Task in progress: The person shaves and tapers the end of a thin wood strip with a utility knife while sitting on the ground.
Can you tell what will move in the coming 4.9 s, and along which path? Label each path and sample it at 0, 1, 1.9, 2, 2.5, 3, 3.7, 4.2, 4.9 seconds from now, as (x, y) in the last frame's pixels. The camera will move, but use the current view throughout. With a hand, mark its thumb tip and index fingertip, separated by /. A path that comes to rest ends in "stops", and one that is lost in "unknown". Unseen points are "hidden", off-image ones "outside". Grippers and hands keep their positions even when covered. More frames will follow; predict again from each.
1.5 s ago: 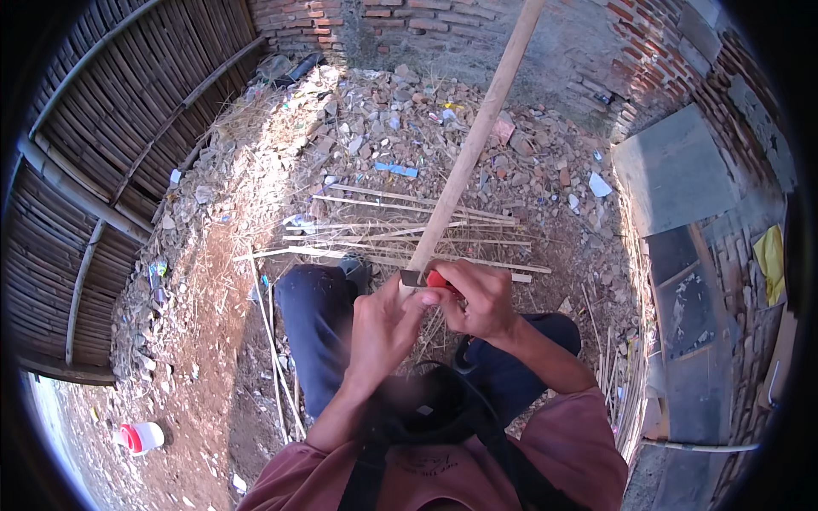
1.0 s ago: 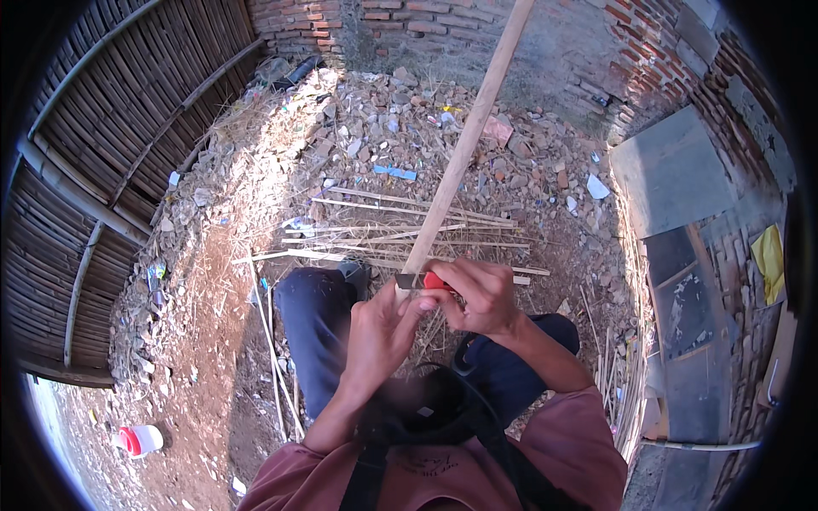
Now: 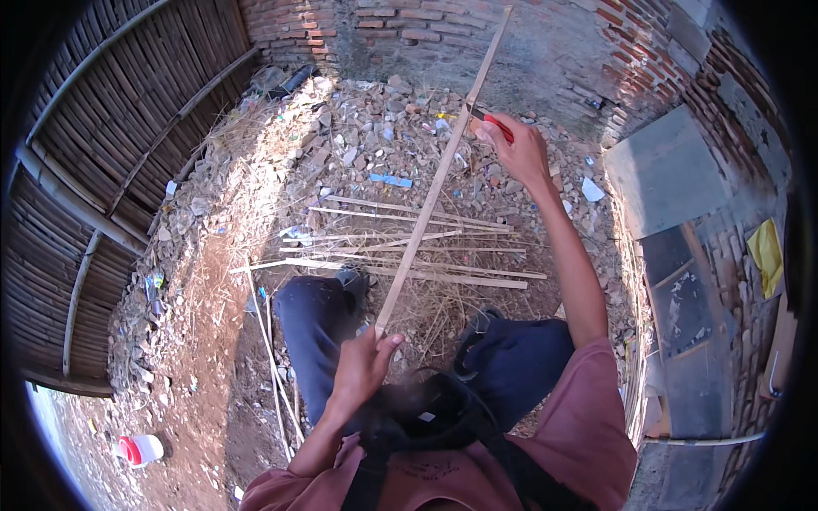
long thin bamboo strip: (446, 164) (441, 166) (466, 164) (467, 159) (453, 151) (452, 155) (482, 154) (486, 169) (464, 176)
red utility knife: (495, 124) (489, 226) (422, 318) (422, 316) (423, 305) (426, 300) (488, 225) (513, 169) (506, 150)
left hand: (399, 335)/(384, 347) (392, 330)/(374, 335) (424, 335)/(405, 320) (423, 330)/(405, 320) (420, 315)/(399, 317) (425, 309)/(392, 328) (400, 329)/(390, 345) (398, 344)/(391, 359) (386, 341)/(379, 359)
right hand: (485, 124)/(488, 119) (478, 241)/(480, 227) (416, 332)/(417, 311) (417, 328)/(418, 309) (415, 318)/(417, 298) (415, 312)/(424, 290) (473, 233)/(480, 219) (505, 169)/(508, 165) (500, 144)/(492, 160)

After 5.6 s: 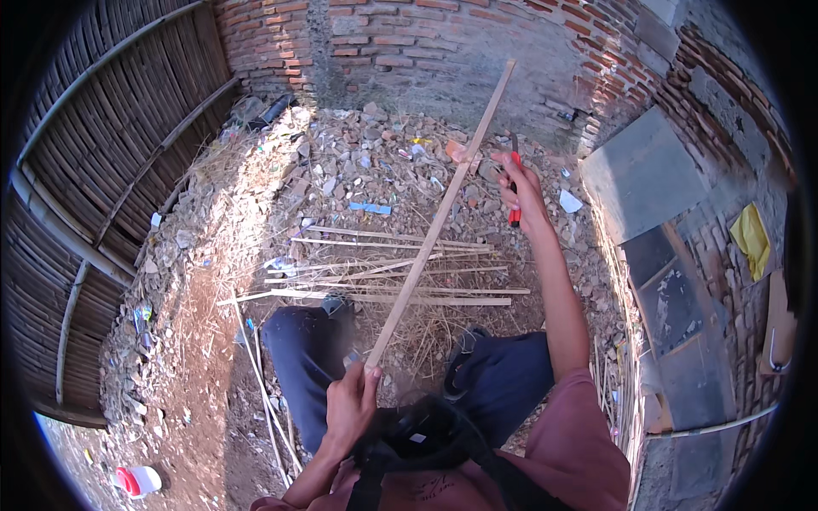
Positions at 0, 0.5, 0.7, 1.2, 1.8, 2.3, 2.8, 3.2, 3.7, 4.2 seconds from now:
long thin bamboo strip: (446, 207) (454, 215) (468, 214) (429, 208) (442, 183) (443, 177) (432, 176) (433, 173) (449, 179) (453, 182)
red utility knife: (515, 183) (511, 187) (518, 184) (535, 209) (440, 282) (417, 320) (414, 317) (416, 310) (416, 320) (419, 314)
left hand: (376, 370)/(364, 382) (380, 375)/(366, 387) (382, 378)/(372, 389) (378, 373)/(365, 376) (417, 341)/(380, 330) (424, 334)/(394, 325) (409, 326)/(387, 329) (410, 321)/(389, 329) (422, 340)/(400, 326) (414, 338)/(399, 318)
right hand: (506, 158)/(495, 162) (503, 164)/(488, 172) (515, 161)/(502, 173) (517, 199)/(525, 211) (434, 290)/(430, 280) (410, 339)/(410, 314) (408, 331)/(409, 309) (409, 318)/(414, 297) (411, 333)/(408, 309) (412, 332)/(407, 308)

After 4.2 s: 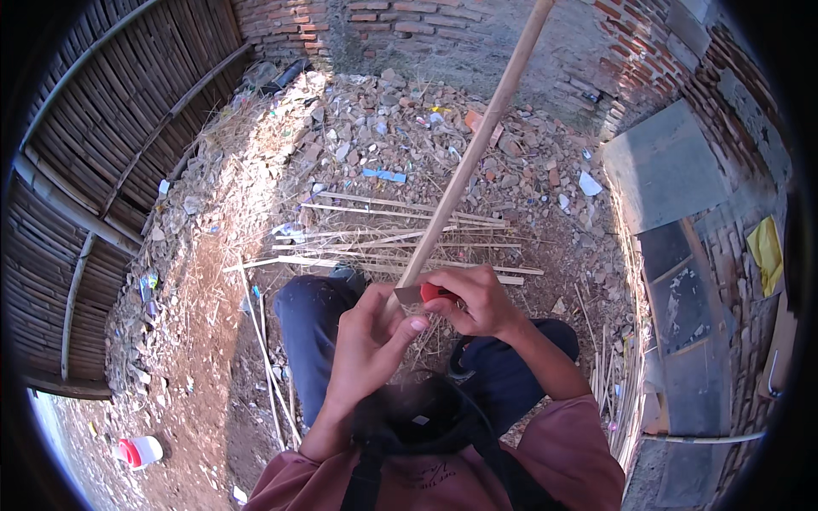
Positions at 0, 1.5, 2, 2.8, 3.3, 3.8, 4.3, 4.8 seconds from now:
long thin bamboo strip: (476, 151) (490, 153) (488, 161) (495, 202) (459, 161) (472, 164) (464, 174) (478, 200)
red utility knife: (431, 293) (431, 285) (454, 258) (542, 182) (440, 272) (444, 266) (457, 240) (523, 169)
left hand: (423, 319)/(408, 296) (419, 305)/(392, 297) (407, 305)/(389, 300) (382, 347)/(373, 351) (376, 324)/(375, 329) (380, 327)/(377, 334) (377, 330)/(372, 335) (372, 360)/(365, 364)
right hand: (422, 312)/(418, 285) (420, 295)/(428, 274) (436, 273)/(445, 253) (543, 186)/(536, 180) (425, 283)/(436, 270) (430, 276)/(441, 263) (445, 248)/(454, 239) (516, 170)/(518, 171)

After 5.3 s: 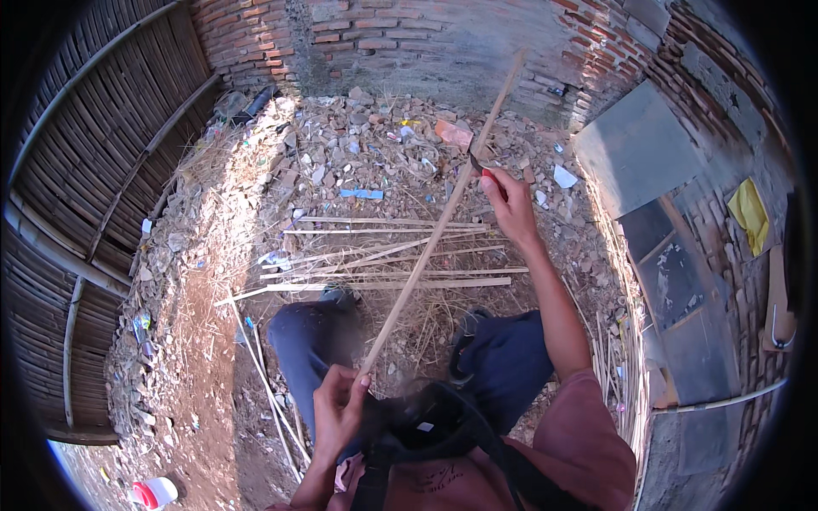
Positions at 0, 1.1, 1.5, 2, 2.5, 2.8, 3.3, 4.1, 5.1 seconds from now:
long thin bamboo strip: (449, 211) (458, 211) (467, 222) (473, 229) (473, 232) (474, 233) (451, 214) (409, 181) (413, 177)
red utility knife: (487, 176) (525, 184) (521, 179) (518, 188) (528, 184) (534, 189) (553, 182) (410, 311) (403, 324)
left hand: (366, 378)/(361, 382) (358, 373)/(364, 384) (363, 374)/(364, 381) (365, 374)/(362, 380) (367, 375)/(363, 382) (367, 374)/(365, 382) (359, 365)/(369, 376) (401, 343)/(377, 340) (409, 342)/(392, 328)
right hand: (482, 180)/(482, 176) (506, 173)/(511, 162) (497, 175)/(503, 164) (510, 187)/(511, 176) (507, 178)/(509, 180) (519, 174)/(513, 177) (531, 176)/(526, 169) (409, 325)/(407, 309) (400, 340)/(391, 318)

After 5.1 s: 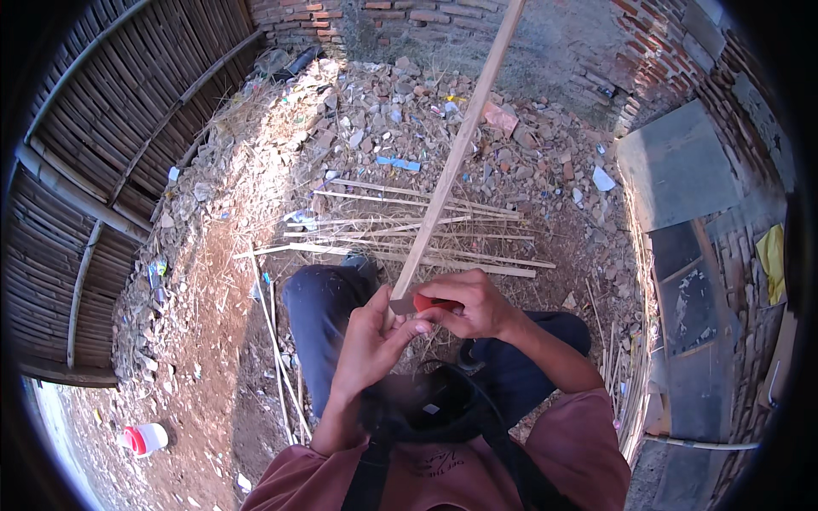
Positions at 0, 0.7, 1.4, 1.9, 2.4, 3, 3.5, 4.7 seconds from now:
long thin bamboo strip: (458, 151) (458, 132) (456, 132) (459, 141) (473, 140) (494, 138) (489, 141) (513, 165)
red utility knife: (426, 303) (424, 292) (435, 270) (460, 236) (471, 236) (466, 233) (460, 233) (519, 198)
left hand: (429, 322)/(414, 305) (422, 300)/(408, 298) (421, 294)/(403, 306) (395, 304)/(393, 318) (402, 306)/(394, 317) (409, 307)/(401, 321) (403, 309)/(395, 319) (401, 331)/(395, 344)
right hand: (420, 319)/(414, 295) (417, 305)/(417, 281) (427, 275)/(432, 249) (448, 244)/(453, 224) (457, 247)/(457, 230) (456, 244)/(462, 228) (450, 243)/(457, 228) (507, 205)/(507, 198)

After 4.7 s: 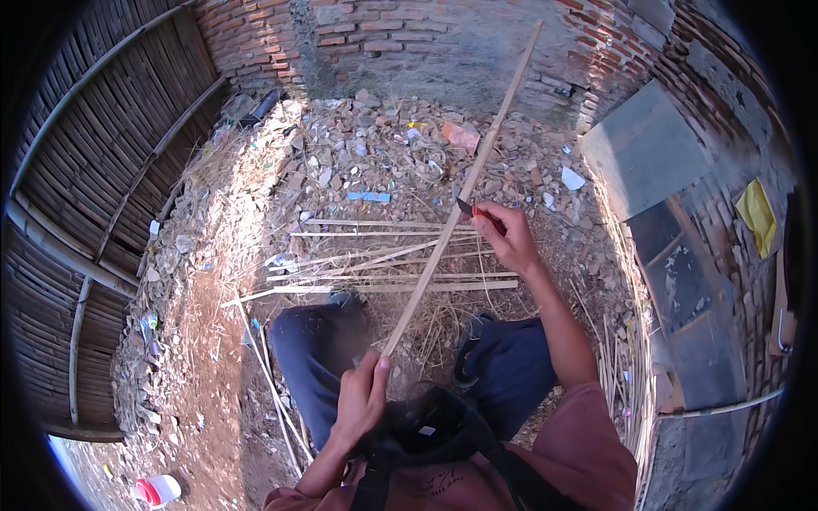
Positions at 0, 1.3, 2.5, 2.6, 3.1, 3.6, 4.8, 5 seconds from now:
long thin bamboo strip: (470, 184) (432, 155) (436, 151) (438, 150) (467, 172) (459, 184) (476, 202) (466, 184)
red utility knife: (481, 215) (415, 311) (435, 261) (436, 255) (486, 190) (485, 187) (509, 195) (485, 218)
left hand: (385, 359)/(383, 372) (408, 324)/(387, 319) (404, 323)/(386, 333) (402, 325)/(386, 335) (392, 356)/(384, 366) (382, 362)/(380, 374) (384, 369)/(380, 377) (399, 353)/(387, 355)
right hand: (470, 224)/(470, 217) (406, 328)/(406, 308) (419, 273)/(427, 257) (423, 266)/(431, 251) (476, 191)/(479, 186) (476, 188)/(479, 180) (514, 176)/(490, 186) (494, 197)/(465, 208)

